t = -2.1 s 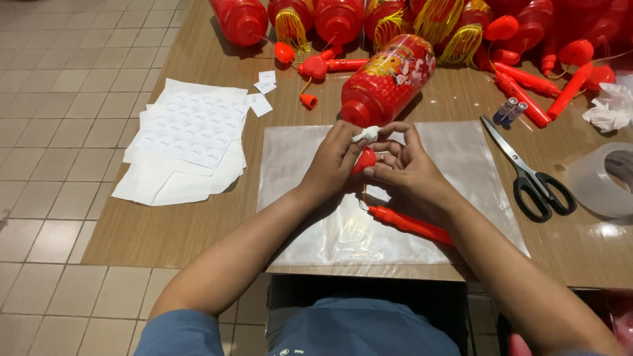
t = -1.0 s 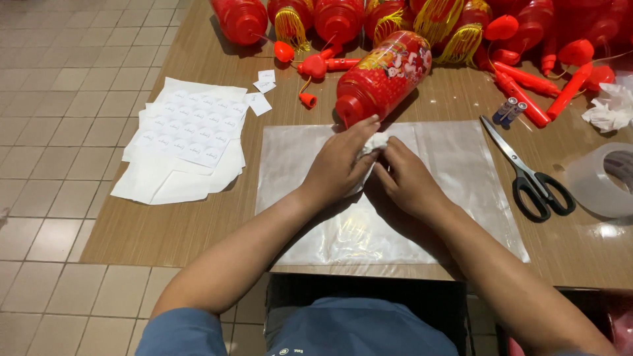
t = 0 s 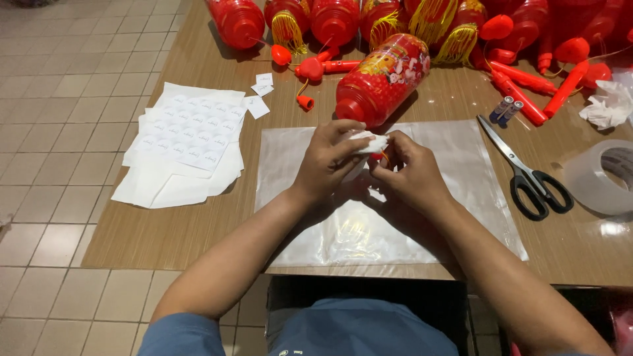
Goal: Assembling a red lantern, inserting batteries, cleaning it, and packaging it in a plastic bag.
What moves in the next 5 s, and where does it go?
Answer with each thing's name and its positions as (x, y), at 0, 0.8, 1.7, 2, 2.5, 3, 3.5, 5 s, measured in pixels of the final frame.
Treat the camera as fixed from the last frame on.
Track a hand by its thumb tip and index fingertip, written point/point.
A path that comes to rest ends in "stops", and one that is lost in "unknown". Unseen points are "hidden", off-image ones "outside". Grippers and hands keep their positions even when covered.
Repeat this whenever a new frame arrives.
red lantern with yellow tassel and stick handle: (383, 78) (383, 78) (381, 86) (327, 98) (337, 144) (328, 146) stops
white tissue: (368, 143) (348, 144) (350, 155) (363, 145) (321, 107) (301, 105) (319, 116) (305, 109)
left hand: (366, 153)/(372, 140) (347, 132)/(359, 124) (359, 140)/(372, 143) (361, 151)/(366, 128) (319, 112)/(322, 87) (301, 103)/(304, 97) (320, 115)/(323, 105) (303, 107)/(304, 104)
right hand: (368, 165)/(379, 151) (371, 166)/(363, 146) (385, 87)/(420, 91) (370, 123)/(367, 108) (352, 169)/(355, 113) (347, 192)/(365, 123) (335, 202)/(354, 130) (350, 208)/(364, 118)

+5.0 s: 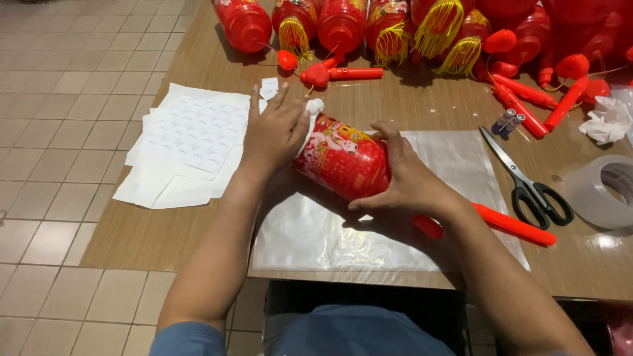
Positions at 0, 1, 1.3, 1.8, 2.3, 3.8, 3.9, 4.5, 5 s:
red lantern with yellow tassel and stick handle: (338, 155) (355, 155) (325, 145) (340, 153) (341, 153) (336, 157) (335, 157) (339, 153) (326, 148)
white tissue: (312, 115) (333, 123) (385, 155) (365, 138) (360, 142) (310, 115) (308, 113) (358, 143) (376, 159)
left hand: (310, 113)/(310, 110) (332, 125)/(331, 116) (379, 161)/(386, 138) (361, 144)/(364, 128) (358, 144)/(363, 125) (307, 114)/(311, 112) (305, 112)/(309, 108) (356, 146)/(360, 133) (373, 161)/(378, 143)
right hand: (354, 215)/(371, 126) (374, 188)/(386, 128) (361, 205)/(376, 134) (363, 216)/(378, 132) (365, 208)/(372, 139) (360, 210)/(367, 134) (359, 212)/(369, 136) (358, 210)/(371, 138) (366, 208)/(373, 135)

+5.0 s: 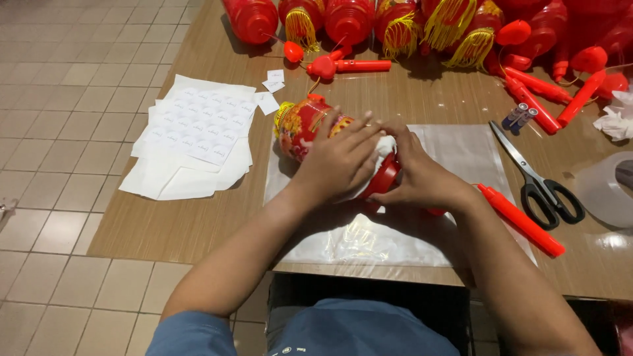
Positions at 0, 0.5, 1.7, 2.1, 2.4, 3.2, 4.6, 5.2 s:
red lantern with yellow tassel and stick handle: (331, 141) (341, 151) (341, 142) (345, 150) (334, 145) (332, 139) (331, 139) (343, 150)
white tissue: (382, 152) (310, 106) (374, 150) (314, 105) (376, 142) (391, 154) (374, 144) (309, 102)
left hand: (379, 155)/(384, 136) (308, 104)/(309, 107) (369, 153)/(381, 135) (311, 106)/(314, 102) (374, 147)/(377, 128) (386, 159)/(393, 135) (369, 147)/(374, 129) (307, 102)/(311, 98)

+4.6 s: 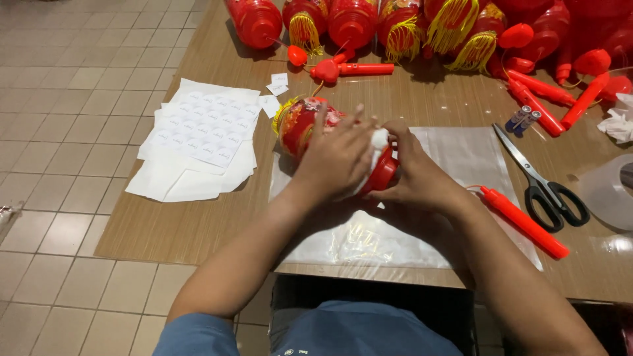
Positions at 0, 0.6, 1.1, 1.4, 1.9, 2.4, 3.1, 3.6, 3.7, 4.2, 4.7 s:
red lantern with yellow tassel and stick handle: (334, 141) (347, 152) (351, 152) (349, 146) (350, 147) (340, 142) (351, 151) (367, 136) (372, 140) (384, 119) (373, 123)
white tissue: (377, 146) (313, 106) (344, 119) (310, 103) (375, 139) (387, 148) (312, 105) (252, 91) (278, 86) (306, 82) (303, 96)
left hand: (373, 150)/(377, 132) (310, 105)/(315, 101) (342, 121)/(346, 109) (308, 103)/(314, 92) (372, 141)/(382, 121) (381, 153)/(391, 129) (307, 101)/(314, 102) (234, 81)/(250, 78) (264, 84)/(278, 84) (298, 104)/(315, 100) (316, 100)/(315, 92)
right hand: (368, 202)/(383, 132) (369, 206)/(382, 134) (367, 206)/(379, 132) (372, 195)/(384, 129) (368, 207)/(387, 129) (370, 204)/(385, 130) (363, 209)/(381, 130) (416, 194)/(410, 103) (433, 202)/(416, 106) (432, 177)/(429, 90) (412, 177)/(417, 96)

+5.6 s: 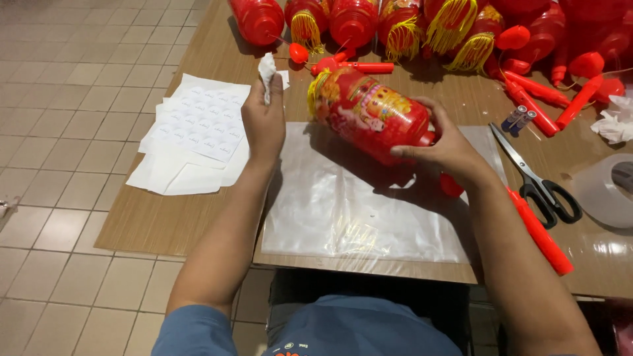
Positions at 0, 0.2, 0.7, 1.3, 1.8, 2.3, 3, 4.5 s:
red lantern with yellow tassel and stick handle: (370, 114) (362, 100) (396, 65) (418, 59) (402, 71) (359, 106) (358, 123) (362, 128)
white tissue: (267, 71) (373, 127) (396, 150) (354, 169) (342, 162) (352, 115) (307, 96) (264, 86)
left hand: (278, 77)/(284, 101) (371, 139)/(376, 105) (383, 150)/(407, 136) (361, 130)/(375, 128) (345, 122)/(358, 124) (348, 134)/(356, 94) (323, 113)/(312, 75) (239, 74)/(248, 68)
right hand: (395, 159)/(414, 101) (396, 124)/(394, 102) (431, 100)/(381, 102) (389, 138)/(397, 102) (386, 149)/(405, 99) (367, 185)/(381, 126) (386, 182)/(394, 107) (392, 178)/(401, 95)

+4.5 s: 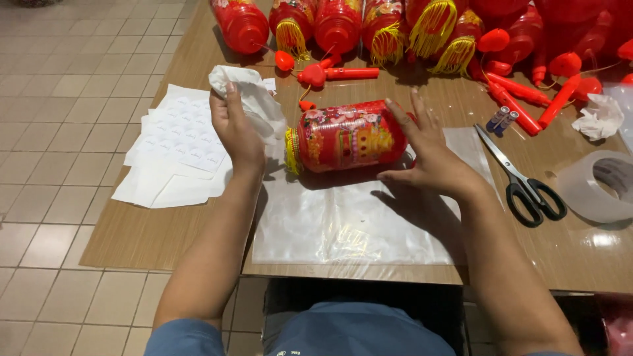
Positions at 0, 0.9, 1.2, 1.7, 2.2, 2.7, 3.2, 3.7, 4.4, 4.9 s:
red lantern with yellow tassel and stick handle: (349, 135) (358, 124) (358, 124) (358, 124) (348, 123) (344, 119) (319, 73) (364, 94) (436, 90) (524, 70)
white tissue: (249, 96) (383, 144) (471, 78) (394, 98) stops
clear plastic bag: (374, 198) (374, 198) (374, 198) (374, 198) (374, 198) (374, 198) (374, 198) (374, 198) (374, 198) (373, 214)
left hand: (224, 86)/(232, 79) (354, 159)/(355, 130) (328, 137)/(333, 115) (313, 119)/(313, 101) (340, 150)/(319, 91) (333, 164)/(315, 98) (314, 112)/(282, 80) (338, 121)/(347, 113) (334, 131)/(327, 110) (312, 154)/(310, 156)
right hand: (381, 184)/(386, 102) (396, 156)/(384, 136) (459, 93)/(467, 87) (435, 116)/(456, 84) (442, 192)/(446, 175) (441, 136)/(437, 138) (439, 130)/(430, 111) (417, 117)/(415, 104) (451, 117)/(425, 88) (566, 112)/(520, 46)

